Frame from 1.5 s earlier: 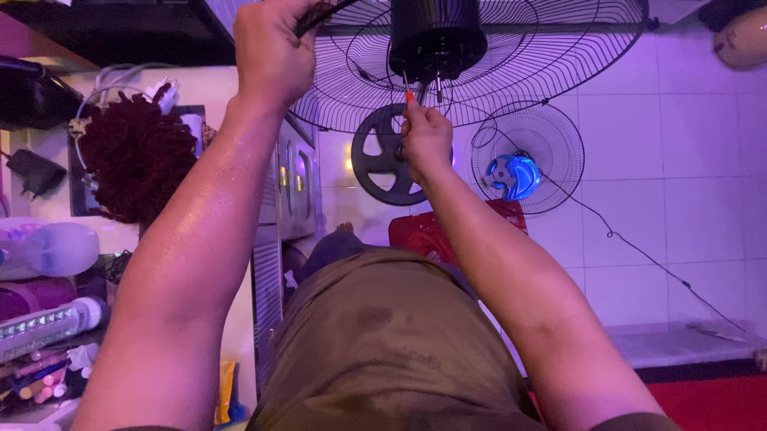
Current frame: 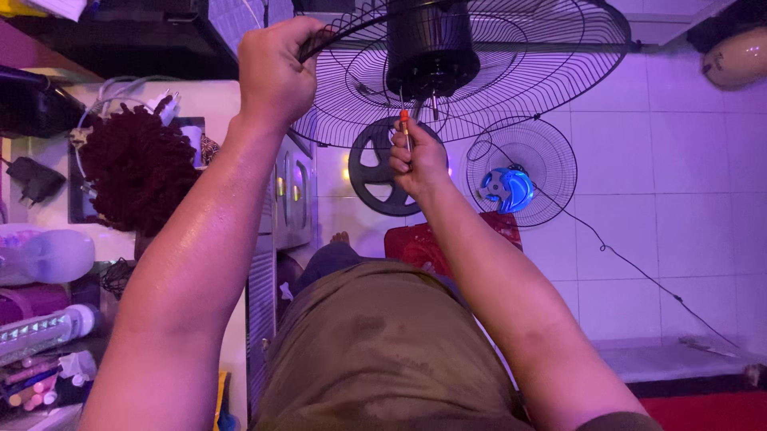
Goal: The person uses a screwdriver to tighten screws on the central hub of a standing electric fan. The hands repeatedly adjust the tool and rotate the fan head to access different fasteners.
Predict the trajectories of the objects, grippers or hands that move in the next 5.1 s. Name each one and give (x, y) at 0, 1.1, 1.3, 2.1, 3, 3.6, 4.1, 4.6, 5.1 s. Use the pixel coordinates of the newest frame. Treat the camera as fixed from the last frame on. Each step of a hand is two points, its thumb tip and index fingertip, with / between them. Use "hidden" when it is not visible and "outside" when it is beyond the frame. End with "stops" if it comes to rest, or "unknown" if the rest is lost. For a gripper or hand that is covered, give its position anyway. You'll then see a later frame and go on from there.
small screwdriver with orange collar: (405, 120) (405, 115) (405, 117) (405, 120) (419, 138) (429, 148) stops
black fan head with rear wire grille: (451, 57) (450, 59) (451, 59) (446, 60) (449, 67) (426, 106) stops
left hand: (313, 48)/(327, 27) (316, 48)/(329, 28) (318, 52)/(330, 30) (311, 52)/(323, 31) (310, 52)/(324, 27) (307, 101)/(243, 101) (336, 147)/(299, 158) (375, 151)/(376, 156) (427, 127)/(429, 118)
right hand: (412, 118)/(400, 126) (405, 115)/(398, 128) (409, 114)/(400, 128) (401, 127)/(403, 123) (424, 144)/(417, 137) (430, 154)/(430, 145) (432, 145)/(428, 135) stops

